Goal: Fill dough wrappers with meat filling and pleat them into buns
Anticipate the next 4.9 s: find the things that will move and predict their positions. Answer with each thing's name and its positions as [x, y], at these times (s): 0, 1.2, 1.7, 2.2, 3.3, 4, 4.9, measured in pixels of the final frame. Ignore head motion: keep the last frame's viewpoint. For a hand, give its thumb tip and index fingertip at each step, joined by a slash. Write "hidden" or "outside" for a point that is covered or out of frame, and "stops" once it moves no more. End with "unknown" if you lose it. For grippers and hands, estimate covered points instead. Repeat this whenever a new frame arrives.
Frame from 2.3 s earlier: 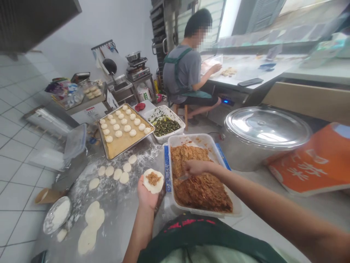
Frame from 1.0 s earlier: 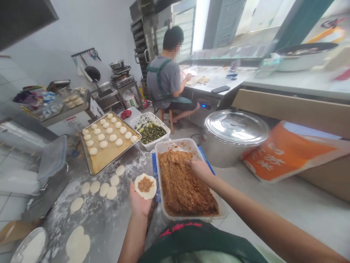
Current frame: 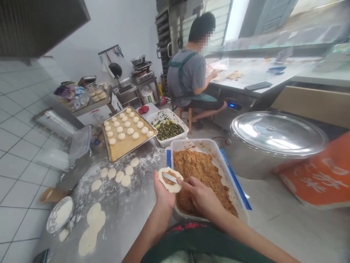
round white dough wrapper: [171, 180] [172, 189] [168, 192] [166, 193] [173, 180] [175, 179] [187, 188]
flat metal filling spatula: [175, 180] [239, 214] hidden hidden [184, 185] [188, 181] [238, 189]
left hand: [159, 171]/[169, 170] [164, 181]/[171, 178] [161, 184]/[168, 181] [159, 186]/[165, 183] [162, 171]/[171, 169] [163, 171]/[172, 167] [183, 179]/[186, 177]
right hand: [193, 190]/[179, 181] [249, 223]/[245, 227] unknown

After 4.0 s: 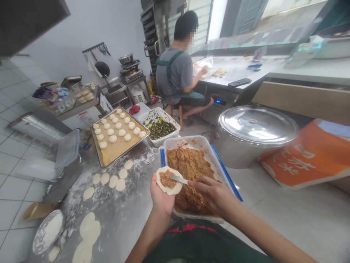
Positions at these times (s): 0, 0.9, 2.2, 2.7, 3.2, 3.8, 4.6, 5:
round white dough wrapper: [169, 180] [182, 188] [193, 194] [191, 191] [190, 191] [188, 186] [184, 175] [185, 181]
flat metal filling spatula: [183, 181] [230, 183] hidden hidden hidden hidden hidden hidden
left hand: [156, 173]/[165, 168] [178, 179]/[180, 177] [195, 188]/[193, 178] [193, 186]/[193, 178] [192, 186]/[193, 178] [195, 186]/[191, 176] [185, 171]/[183, 164] [188, 180]/[189, 173]
right hand: [201, 188]/[187, 181] [249, 201]/[232, 200] [193, 180]/[192, 180] [195, 181]/[193, 180] [192, 178]/[193, 179] [194, 180]/[190, 177] [192, 172]/[191, 173] [193, 178]/[191, 176]

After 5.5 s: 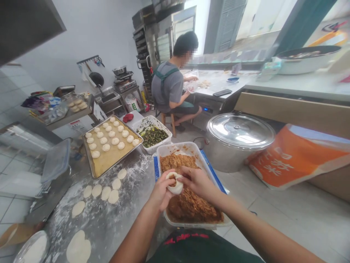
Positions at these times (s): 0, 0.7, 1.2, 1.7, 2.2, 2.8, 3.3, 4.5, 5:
round white dough wrapper: [174, 183] [176, 188] [176, 187] [173, 187] [173, 188] [170, 190] stops
left hand: [176, 182]/[176, 171] [177, 186]/[176, 175] [176, 181]/[178, 174] [161, 170]/[175, 177] [163, 171]/[177, 178] [158, 172]/[174, 181] [159, 172]/[176, 181] [158, 173]/[176, 188] unknown
right hand: [180, 178]/[180, 179] [180, 182]/[179, 183] [179, 181]/[180, 183] [178, 181]/[179, 183] [179, 186]/[174, 183] [180, 189]/[179, 190] [178, 189]/[173, 186] [177, 186]/[179, 190] [177, 185]/[176, 186]

